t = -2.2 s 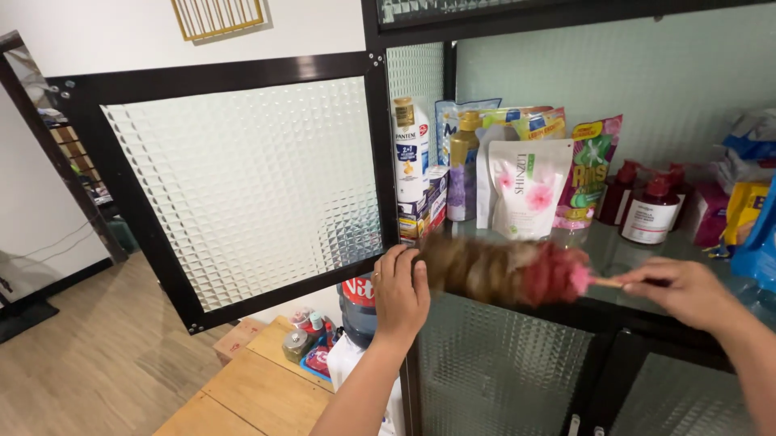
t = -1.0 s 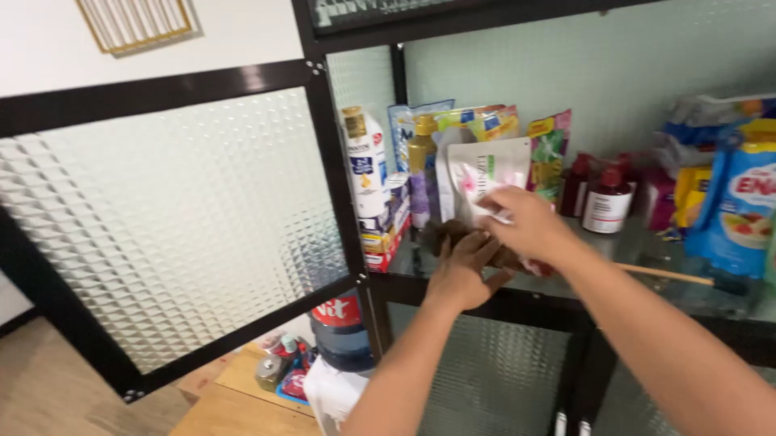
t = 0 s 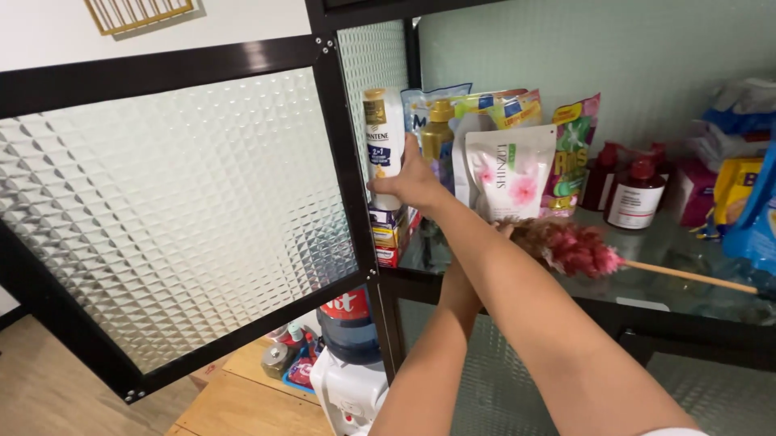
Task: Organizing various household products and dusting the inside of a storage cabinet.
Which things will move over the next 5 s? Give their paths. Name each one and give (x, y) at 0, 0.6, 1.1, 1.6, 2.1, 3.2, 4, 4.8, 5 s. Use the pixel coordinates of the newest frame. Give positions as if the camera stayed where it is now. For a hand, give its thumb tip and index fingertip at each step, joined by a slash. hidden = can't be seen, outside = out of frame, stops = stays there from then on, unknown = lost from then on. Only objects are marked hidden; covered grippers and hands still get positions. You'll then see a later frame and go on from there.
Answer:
brown and pink feather duster: (558, 245) (546, 268) (545, 263) (544, 263) (547, 263) (544, 262) (561, 253) (509, 226) (512, 192)
pair of white shampoo bottles: (383, 148) (684, 137) (609, 191) (631, 182) (612, 179) (622, 176) stops
left hand: (515, 251)/(511, 227) (530, 260)/(511, 242) (527, 266)/(505, 239) (525, 267)/(505, 242) (527, 265)/(504, 246) (522, 266)/(500, 247) (522, 256)/(484, 221) (449, 264)/(391, 233) (449, 264)/(393, 233)
right hand: (372, 184)/(391, 139) (629, 179)/(671, 135) (580, 222)/(607, 186) (594, 215)/(640, 185) (583, 216)/(623, 187) (592, 232)/(567, 212) (729, 292)/(708, 279) (649, 265)/(641, 257) (654, 247)/(648, 237)

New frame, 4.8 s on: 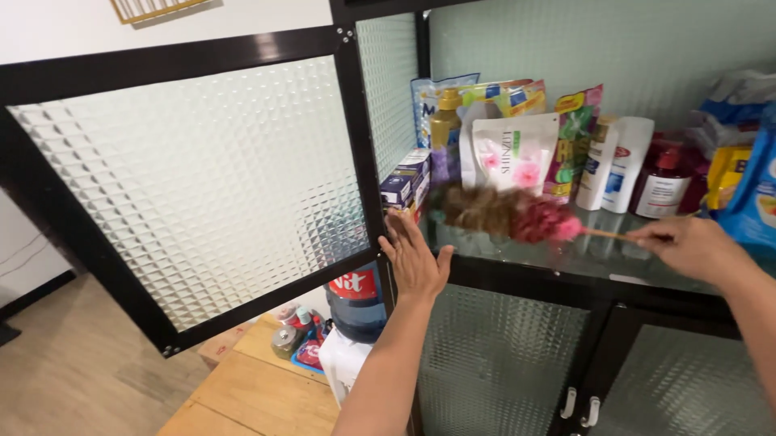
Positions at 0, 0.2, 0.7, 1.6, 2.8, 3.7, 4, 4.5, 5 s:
brown and pink feather duster: (509, 214) (513, 183) (450, 149) (484, 162) (508, 153) (493, 183) (491, 188) (491, 143) (457, 167)
left hand: (452, 244)/(400, 214) (452, 244)/(401, 214) (448, 244)/(410, 211) (433, 247)/(409, 215) (452, 217)/(436, 190) (417, 216)/(412, 197) (416, 223)/(410, 205) (407, 214)/(408, 180) (405, 215)/(401, 181)
right hand: (635, 252)/(630, 244) (641, 234)/(636, 226) (532, 192)/(531, 180) (625, 205)/(616, 200) (625, 218)/(625, 212) (617, 233)/(620, 223) (618, 234)/(620, 223) (607, 205)/(604, 199) (523, 220)/(525, 212)

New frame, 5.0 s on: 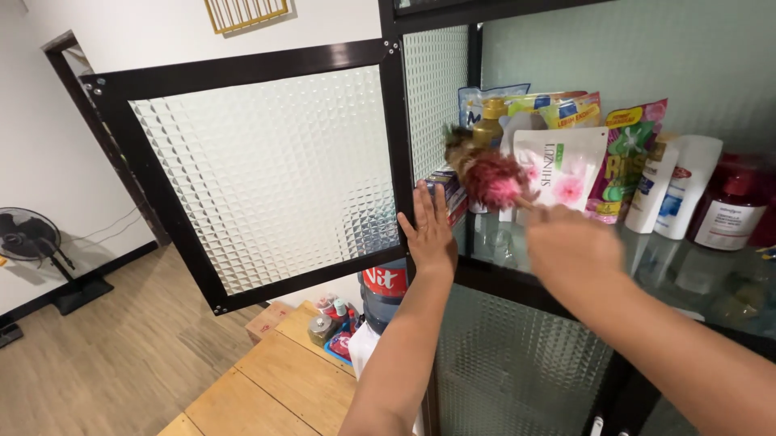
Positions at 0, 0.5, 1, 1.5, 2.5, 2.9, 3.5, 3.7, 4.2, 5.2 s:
brown and pink feather duster: (487, 173) (535, 101) (551, 38) outside (583, 243) (657, 299) (628, 232) (612, 263) (632, 267) outside
left hand: (436, 218)/(435, 184) (438, 225)/(436, 186) (446, 222)/(443, 187) (476, 219)/(473, 185) (598, 278)/(589, 240) (596, 265)/(573, 253) (586, 273)/(571, 250) (594, 270)/(574, 220) (606, 281)/(616, 242) (615, 253)/(595, 233)
right hand: (550, 230)/(553, 223) (519, 215)/(507, 219) (611, 98)/(599, 105) outside (718, 345)/(696, 328) (551, 363)/(556, 343) (585, 309)/(589, 273) (606, 305)/(619, 295) (708, 355)/(701, 338) outside

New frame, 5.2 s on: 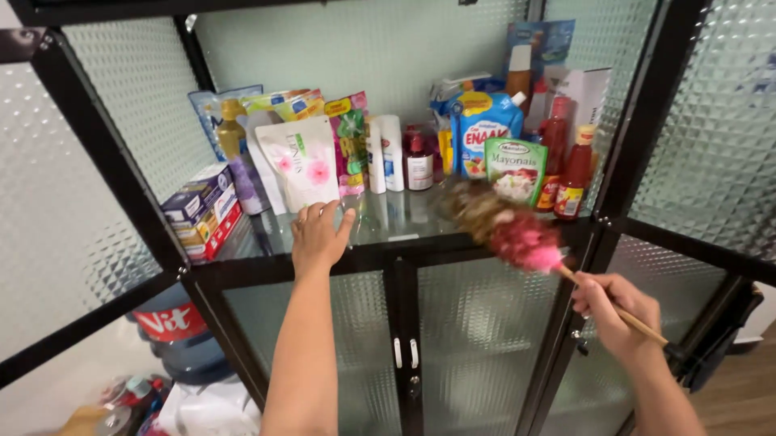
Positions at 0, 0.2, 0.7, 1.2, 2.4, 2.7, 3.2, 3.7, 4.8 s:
brown and pink feather duster: (507, 228) (455, 244) (381, 250) (292, 256) (308, 66) (208, 182) (219, 236) (315, 149) (178, 144)
black-framed textured glass cabinet door: (61, 206) (61, 206) (61, 206) (61, 206) (252, 154) (257, 148) (270, 146) (258, 149) (248, 155)
left hand: (352, 215)/(338, 203) (352, 215)/(338, 205) (340, 217)/(324, 195) (176, 326)/(155, 320) (292, 257)/(295, 258) (297, 265)/(296, 251) (301, 264)/(295, 245) (306, 267)/(297, 242) (336, 248)/(346, 253)
right hand: (584, 288)/(571, 285) (561, 279)/(550, 277) (441, 279)/(436, 275) (372, 342)/(354, 326) (425, 168)/(417, 143) (347, 207)/(297, 192) (345, 204)/(303, 185) (404, 237)/(361, 219) (340, 215)/(335, 201)

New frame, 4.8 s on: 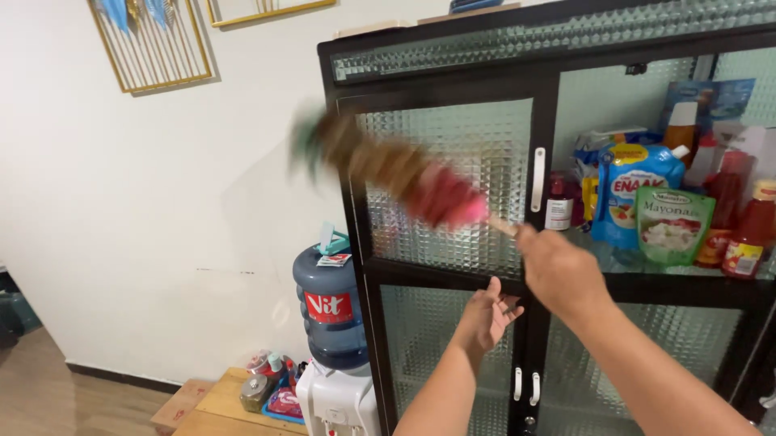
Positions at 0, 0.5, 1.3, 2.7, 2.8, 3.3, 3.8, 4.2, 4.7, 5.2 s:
brown and pink feather duster: (406, 176) (424, 221) (412, 292) (448, 386) (414, 305) (492, 333) (541, 395) (574, 328) (562, 381) (570, 376)
black-framed textured glass cabinet door: (446, 188) (447, 186) (457, 192) (259, 239) (254, 238) (233, 245) stops
left hand: (496, 278)/(503, 284) (506, 295)/(506, 291) (457, 292)/(471, 296) (281, 350)/(300, 357) (277, 351)/(296, 357) (426, 328)/(432, 326) (469, 315)/(450, 281) (468, 316)/(448, 280) (477, 309)/(441, 281) (476, 309)/(440, 284)
right hand: (529, 246)/(523, 233) (504, 304)/(512, 300) (513, 357)/(510, 350) (523, 351)/(506, 343) (523, 333)/(491, 316) (622, 318)/(591, 302) (675, 401)/(637, 381) (693, 405)/(681, 384) outside outside

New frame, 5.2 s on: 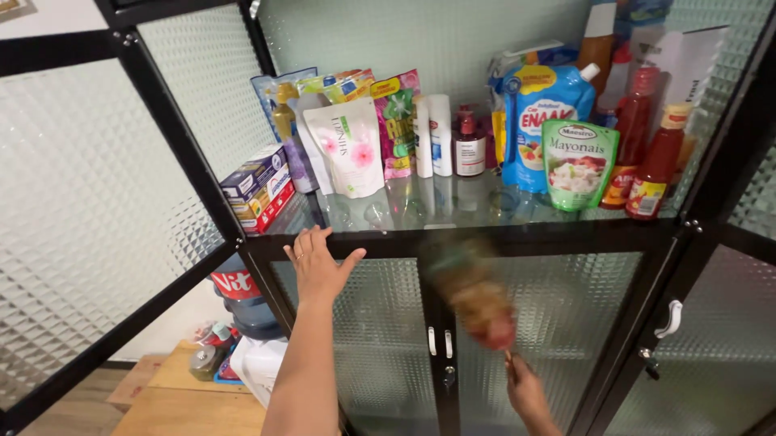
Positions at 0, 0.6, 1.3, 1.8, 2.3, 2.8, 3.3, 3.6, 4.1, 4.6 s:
brown and pink feather duster: (479, 303) (482, 320) outside outside outside outside outside (688, 232) (709, 219) outside
left hand: (363, 252)/(326, 230) (419, 259)/(403, 223) (434, 248)/(409, 222) (434, 246)/(409, 223) (433, 246)/(409, 222) (431, 244)/(406, 221) (429, 230)/(404, 224) (587, 261)/(589, 236) (646, 241)/(676, 187) (647, 242)/(682, 194)
right hand: (512, 362)/(512, 361) (524, 379)/(525, 376) (747, 321)/(756, 319) outside outside outside outside (729, 344)/(731, 340) (691, 326)/(689, 326) outside

